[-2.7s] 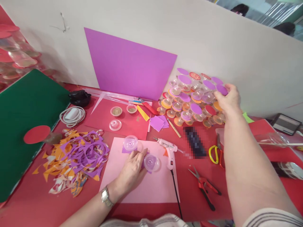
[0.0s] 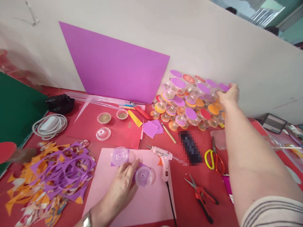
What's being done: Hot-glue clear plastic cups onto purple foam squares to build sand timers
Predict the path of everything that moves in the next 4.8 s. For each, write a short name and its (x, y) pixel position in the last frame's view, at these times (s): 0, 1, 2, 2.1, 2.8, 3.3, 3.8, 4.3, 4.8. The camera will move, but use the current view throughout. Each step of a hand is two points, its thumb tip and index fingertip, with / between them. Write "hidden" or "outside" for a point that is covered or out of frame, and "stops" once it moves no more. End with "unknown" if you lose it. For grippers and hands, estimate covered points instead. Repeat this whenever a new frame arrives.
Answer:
finished sand timer with round purple ends: (221, 93) (219, 102) (219, 102) (219, 102) (219, 102) (219, 102) (219, 102) (219, 102) hidden
clear cup hourglass on purple foam square: (142, 175) (143, 175) (146, 194) (146, 193) (146, 189) (144, 180) (141, 191) stops
left hand: (132, 179)/(140, 161) (144, 181)/(143, 175) (151, 203)/(146, 180) (151, 202)/(145, 179) (150, 190)/(145, 177) (145, 187)/(144, 179) (112, 187)/(121, 173) (120, 125)/(120, 113) (124, 116)/(124, 112)
right hand: (213, 93)/(226, 85) (176, 157)/(175, 150) (144, 217)/(143, 178) (144, 216)/(143, 179) (151, 216)/(144, 174) (168, 167)/(163, 158) (170, 159)/(167, 153) (143, 125)/(142, 122) (136, 121)/(137, 119)

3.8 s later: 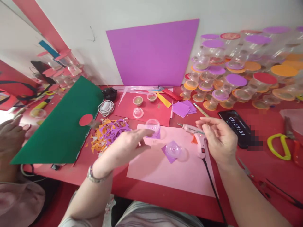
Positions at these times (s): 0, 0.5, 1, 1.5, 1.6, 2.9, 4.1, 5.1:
small clear cup of sand: (151, 96) (151, 96) (153, 97) (145, 113) (151, 135) (167, 167) (170, 161) (159, 152)
folded orange paper scoop: (164, 100) (164, 100) (163, 98) (180, 107) (188, 125) (177, 171) (192, 166) (201, 154)
left hand: (147, 143)/(153, 134) (149, 105)/(149, 95) (153, 97)/(153, 94) (146, 116)/(148, 101) (153, 138)/(154, 126) (170, 171)/(171, 158) (178, 169)/(173, 154) (166, 159)/(159, 145)
right hand: (203, 124)/(200, 121) (172, 103)/(170, 100) (164, 102)/(165, 101) (180, 112)/(183, 101) (189, 133)/(190, 122) (181, 173)/(176, 170) (195, 171)/(194, 171) (202, 156)/(204, 156)

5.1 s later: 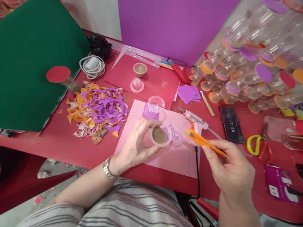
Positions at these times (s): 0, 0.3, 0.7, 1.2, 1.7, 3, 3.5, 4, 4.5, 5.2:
folded orange paper scoop: (205, 143) (202, 143) (201, 143) (197, 143) (196, 143) (197, 148) (178, 147) (174, 146) (176, 144) (180, 140)
left hand: (167, 143)/(161, 127) (163, 143)/(161, 127) (163, 143)/(162, 127) (165, 144)/(163, 128) (166, 145)/(163, 128) (165, 145)/(164, 129) (165, 143)/(167, 131) (160, 140)/(166, 132) (164, 141)/(164, 130) (167, 143)/(164, 128)
right hand: (204, 145)/(204, 145) (203, 145)/(203, 145) (203, 146)/(202, 146) (203, 148)/(201, 147) (203, 148)/(198, 146) (198, 153)/(199, 149) (185, 152)/(181, 148) (176, 146)/(172, 145) (176, 146)/(175, 145) (181, 145)/(180, 142)

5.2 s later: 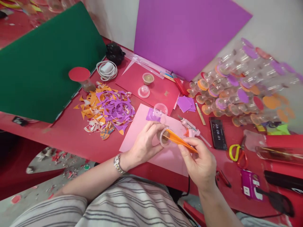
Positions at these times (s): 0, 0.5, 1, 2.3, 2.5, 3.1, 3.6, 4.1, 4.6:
small clear cup of sand: (165, 137) (172, 123) (166, 116) (150, 104) stops
folded orange paper scoop: (180, 141) (189, 126) (182, 119) (178, 116) (178, 116) (178, 117) (177, 116) (177, 116) (173, 114)
left hand: (169, 142)/(169, 130) (174, 130)/(174, 115) (170, 123)/(169, 109) (154, 110)/(150, 98) stops
right hand: (181, 144)/(180, 142) (187, 130)/(188, 127) (181, 123)/(183, 121) (178, 120)/(180, 118) (178, 120)/(180, 118) (177, 120)/(179, 119) (178, 119)/(178, 118) (178, 119)/(177, 117) (176, 117)/(174, 115)

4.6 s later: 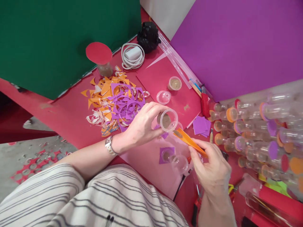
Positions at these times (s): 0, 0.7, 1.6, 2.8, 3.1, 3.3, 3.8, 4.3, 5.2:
small clear cup of sand: (168, 120) (168, 121) (174, 133) (172, 132) (168, 123) (168, 123) (168, 123) (168, 123) (169, 126)
folded orange paper scoop: (189, 141) (185, 139) (186, 151) (194, 146) (196, 145) (195, 144) (193, 144) (192, 144) (195, 144)
left hand: (171, 128)/(170, 115) (172, 129)/(171, 116) (170, 135)/(178, 128) (171, 137)/(175, 126) (171, 132)/(171, 118) (171, 132)/(171, 118) (172, 132)/(171, 118) (172, 132)/(171, 118) (170, 134)/(172, 121)
right hand: (191, 145)/(189, 142) (191, 145)/(188, 138) (188, 151)/(185, 148) (191, 150)/(194, 148) (193, 147)/(196, 144) (192, 146)/(193, 143) (193, 145)/(191, 142) (192, 146)/(190, 143) (192, 146)/(195, 143)

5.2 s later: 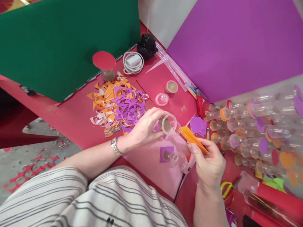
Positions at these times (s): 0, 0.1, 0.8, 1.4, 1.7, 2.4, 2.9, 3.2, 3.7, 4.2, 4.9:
clear cup hourglass on purple foam square: (173, 158) (173, 158) (173, 158) (173, 158) (173, 158) (173, 158) (173, 158) (173, 158) (173, 158) (176, 157) (199, 122)
clear cup hourglass on purple foam square: (167, 131) (167, 131) (167, 131) (167, 131) (167, 131) (167, 131) (167, 131) (167, 131) (167, 131) (169, 126) (179, 115)
small clear cup of sand: (169, 125) (169, 126) (173, 134) (171, 130) (171, 122) (179, 117) (184, 99) (183, 94) (188, 95) stops
folded orange paper scoop: (193, 139) (194, 141) (179, 140) (184, 140) (187, 131) (220, 133) (208, 108) (196, 100) (198, 103) stops
left hand: (170, 131)/(171, 119) (170, 133)/(171, 120) (172, 141)/(176, 128) (172, 139)/(175, 122) (170, 129)/(177, 114) (176, 124)/(189, 108) (182, 102)/(188, 94) (182, 95)/(184, 92) (180, 100)/(194, 90) (165, 133)/(181, 118) (174, 116)/(187, 105)
right hand: (190, 143)/(193, 140) (192, 146)/(195, 142) (181, 143)/(180, 134) (186, 158)/(202, 136) (200, 156)/(209, 141) (223, 138)/(212, 134) (209, 114)/(210, 116) (195, 108)/(193, 108) (210, 136)/(208, 132) (173, 165)/(185, 149) (199, 124)/(209, 114)

